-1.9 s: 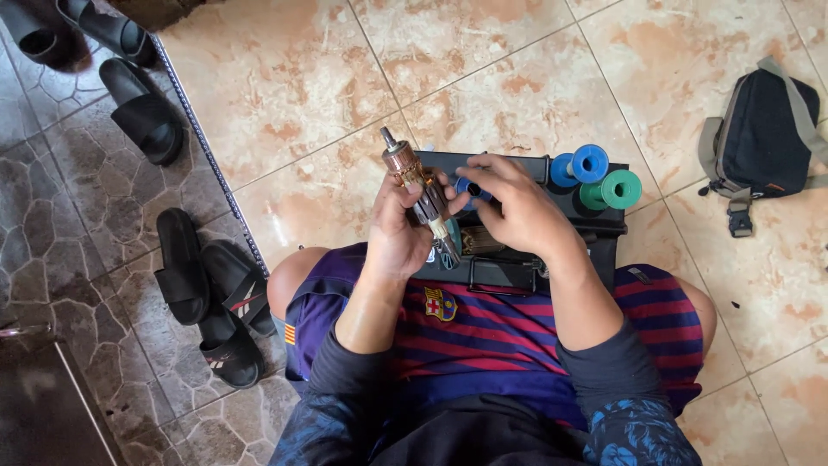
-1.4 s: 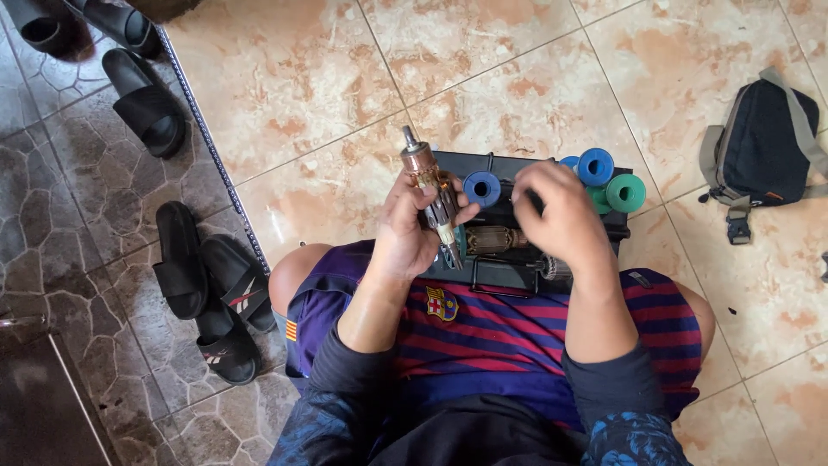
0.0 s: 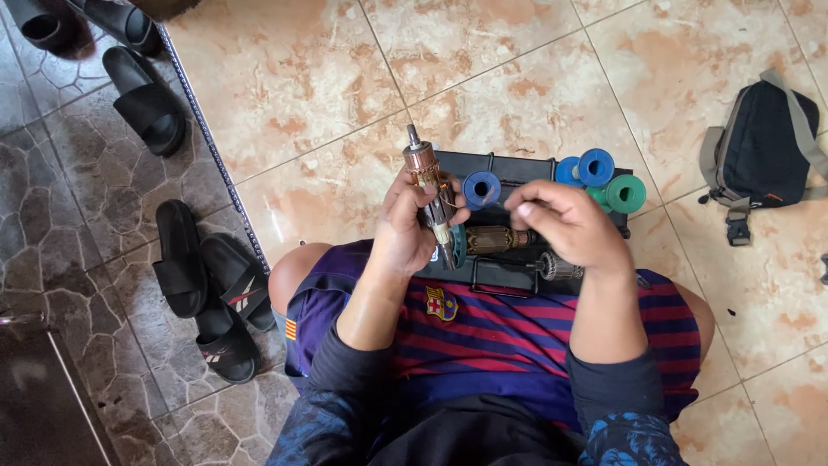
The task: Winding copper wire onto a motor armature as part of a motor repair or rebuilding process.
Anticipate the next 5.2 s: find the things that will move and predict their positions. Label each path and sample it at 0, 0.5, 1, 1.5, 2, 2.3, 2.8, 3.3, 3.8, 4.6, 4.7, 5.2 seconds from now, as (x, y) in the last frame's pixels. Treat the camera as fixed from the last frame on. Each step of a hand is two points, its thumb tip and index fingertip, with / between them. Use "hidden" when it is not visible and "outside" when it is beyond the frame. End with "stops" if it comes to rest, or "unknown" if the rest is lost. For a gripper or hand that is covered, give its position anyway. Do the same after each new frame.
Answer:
copper-wound motor armature: (432, 194) (444, 196) (479, 214) (497, 217) (492, 214) (487, 210) (494, 211) (510, 223) (513, 224) (500, 212) (500, 208) (491, 202)
left hand: (429, 191)/(437, 169) (448, 200)/(454, 169) (487, 215)/(490, 198) (500, 239)/(508, 195) (486, 218)/(494, 185) (477, 212)/(485, 182) (495, 213)/(496, 185) (513, 231)/(519, 204) (520, 248)/(527, 209) (504, 217)/(497, 185) (502, 209)/(496, 180) (490, 200)/(483, 171)
right hand: (523, 208)/(513, 208) (601, 220)/(581, 194) (501, 237)/(507, 219) (524, 228)/(522, 233) (518, 229)/(513, 233) (514, 232)/(512, 235) (516, 236)/(510, 241) (531, 229)/(525, 226) (537, 218)/(536, 219) (527, 215)/(525, 220) (522, 218)/(520, 222) (506, 231)/(502, 232)

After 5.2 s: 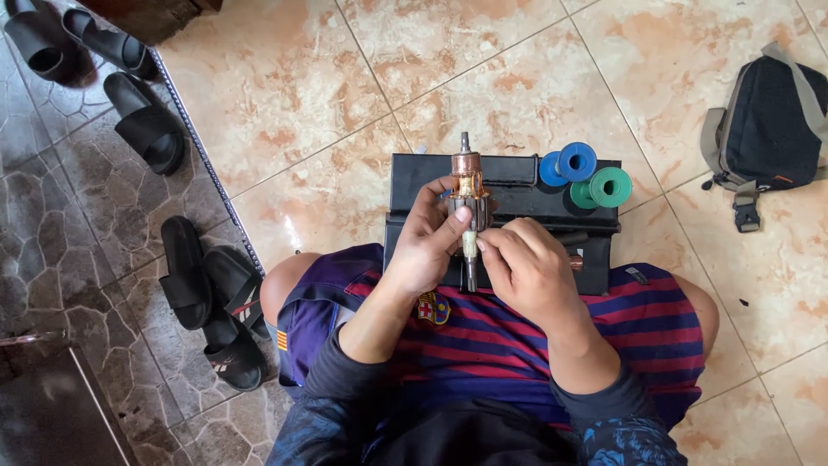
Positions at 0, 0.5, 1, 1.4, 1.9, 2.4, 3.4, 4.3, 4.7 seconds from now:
copper-wound motor armature: (468, 208) (479, 216) (485, 225) (488, 231) (484, 223) (480, 216) (478, 216) (483, 221) (474, 225)
left hand: (465, 207)/(460, 178) (478, 220)/(465, 188) (497, 254)/(489, 206) (500, 261)/(489, 210) (492, 245)/(479, 198) (480, 228)/(477, 198) (485, 230)/(471, 204) (493, 245)/(482, 206) (480, 238)/(476, 202)
right hand: (481, 239)/(477, 240) (488, 241)/(486, 238) (503, 234)/(502, 230) (501, 231)/(504, 227) (509, 220)/(511, 223) (504, 222)/(503, 223) (495, 237)/(492, 236) (499, 224)/(500, 223) (493, 226)/(510, 224)

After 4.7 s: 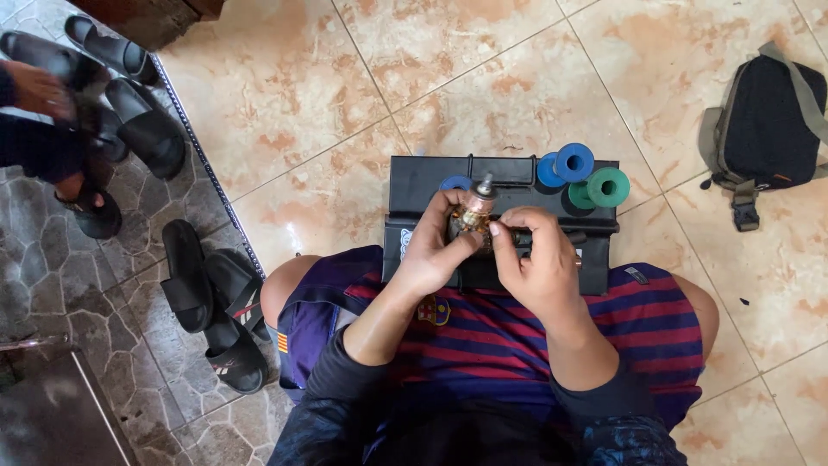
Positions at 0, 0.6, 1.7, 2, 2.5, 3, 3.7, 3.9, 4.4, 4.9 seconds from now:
copper-wound motor armature: (472, 223) (453, 217) (446, 202) (460, 209) (473, 219) (470, 220) (451, 213) (450, 214) (447, 209) (451, 206)
left hand: (479, 236)/(473, 200) (461, 224)/(460, 192) (442, 198)/(442, 179) (461, 210)/(449, 179) (477, 222)/(472, 189) (473, 230)/(471, 193) (455, 218)/(453, 189) (455, 215)/(453, 187) (444, 202)/(441, 181) (445, 200)/(436, 175)
right hand: (491, 223)/(508, 221) (469, 233)/(486, 234) (456, 244)/(456, 240) (467, 239)/(467, 237) (486, 227)/(485, 228) (482, 225)/(488, 221) (471, 230)/(473, 224) (469, 232)/(469, 228) (466, 233)/(465, 234) (460, 236)/(462, 237)

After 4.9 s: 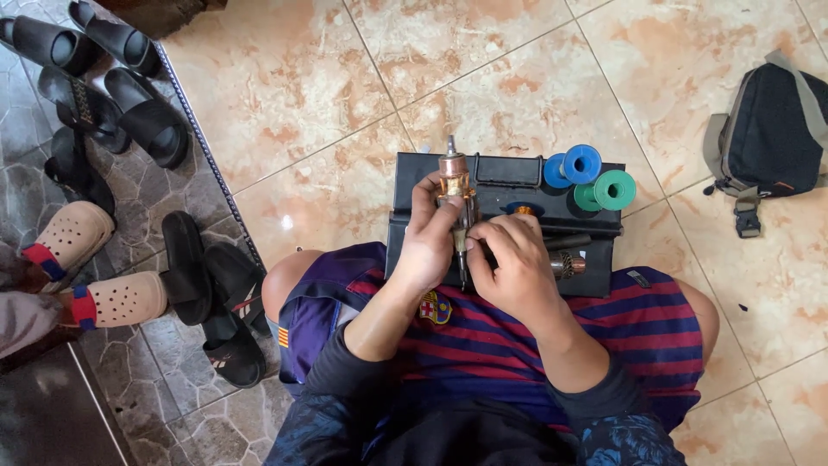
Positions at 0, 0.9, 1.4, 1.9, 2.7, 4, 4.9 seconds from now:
copper-wound motor armature: (457, 205) (478, 209) (479, 213) (466, 213) (457, 211) (448, 198) (471, 203)
left hand: (451, 198)/(443, 173) (483, 214)/(476, 184) (485, 221)/(481, 187) (470, 223)/(475, 192) (460, 213)/(463, 185) (436, 201)/(433, 169) (472, 211)/(463, 173)
right hand: (467, 234)/(469, 235) (491, 215)/(489, 216) (490, 214)/(496, 212) (484, 224)/(487, 210) (475, 227)/(477, 226) (474, 224)/(471, 221) (488, 224)/(488, 221)

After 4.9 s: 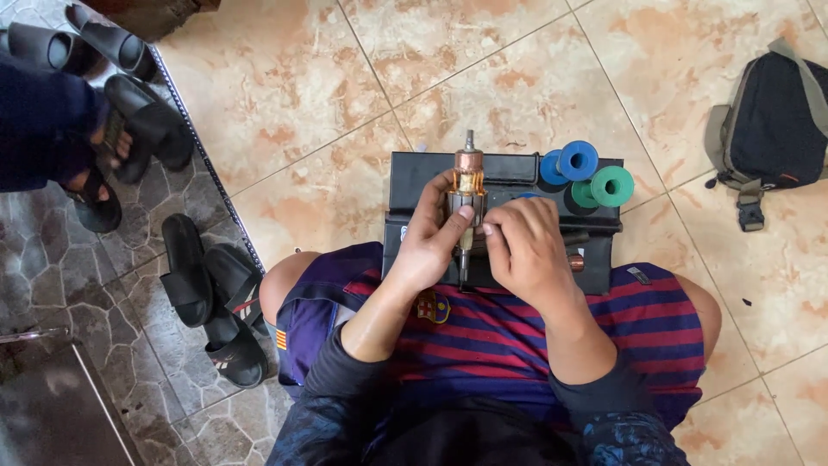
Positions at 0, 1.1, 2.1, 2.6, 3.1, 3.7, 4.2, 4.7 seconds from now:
copper-wound motor armature: (467, 202) (473, 211) (452, 196) (449, 189) (469, 206) (477, 215) (449, 211) (442, 207)
left hand: (467, 210)/(458, 172) (483, 231)/(480, 194) (456, 213)/(446, 173) (460, 213)/(444, 173) (472, 233)/(472, 181) (480, 236)/(485, 195) (454, 215)/(456, 196) (445, 206)/(445, 188)
right hand: (483, 223)/(483, 220) (497, 210)/(499, 216) (477, 221)/(478, 217) (472, 229)/(471, 224) (486, 222)/(483, 221) (490, 218)/(492, 218) (469, 228)/(473, 218) (467, 231)/(463, 230)

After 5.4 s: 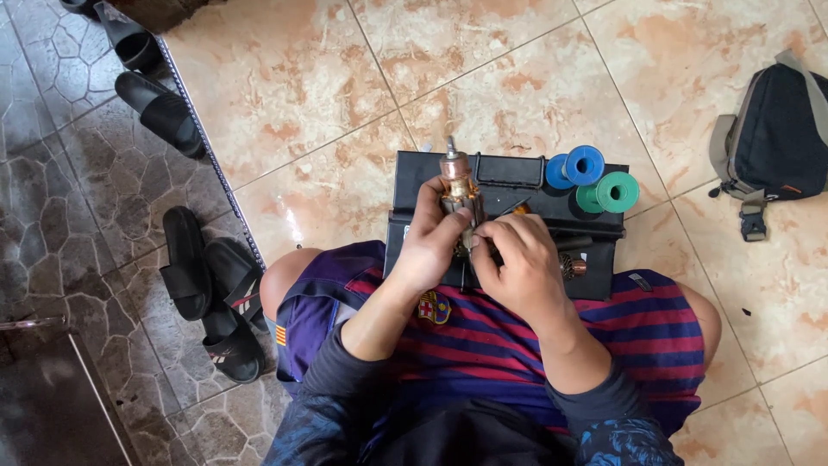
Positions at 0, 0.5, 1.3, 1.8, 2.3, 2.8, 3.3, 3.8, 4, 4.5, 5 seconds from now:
copper-wound motor armature: (461, 202) (479, 208) (479, 215) (451, 208) (445, 205) (450, 197) (474, 206) (476, 215) (467, 214) (453, 207) (453, 196)
left hand: (462, 212)/(457, 179) (480, 231)/(483, 194) (489, 233)/(486, 203) (457, 213)/(457, 192) (446, 203)/(444, 183) (452, 204)/(449, 177) (478, 226)/(478, 197) (487, 229)/(483, 205) (473, 216)/(473, 204) (456, 206)/(455, 190) (452, 206)/(450, 176)
right hand: (475, 231)/(478, 233) (497, 220)/(492, 223) (494, 215)/(496, 216) (474, 227)/(475, 221) (469, 229)/(469, 226) (464, 234)/(466, 234) (487, 218)/(485, 223) (491, 216)/(494, 218) (487, 217)/(488, 216) (474, 225)/(474, 227) (467, 226)/(472, 228)

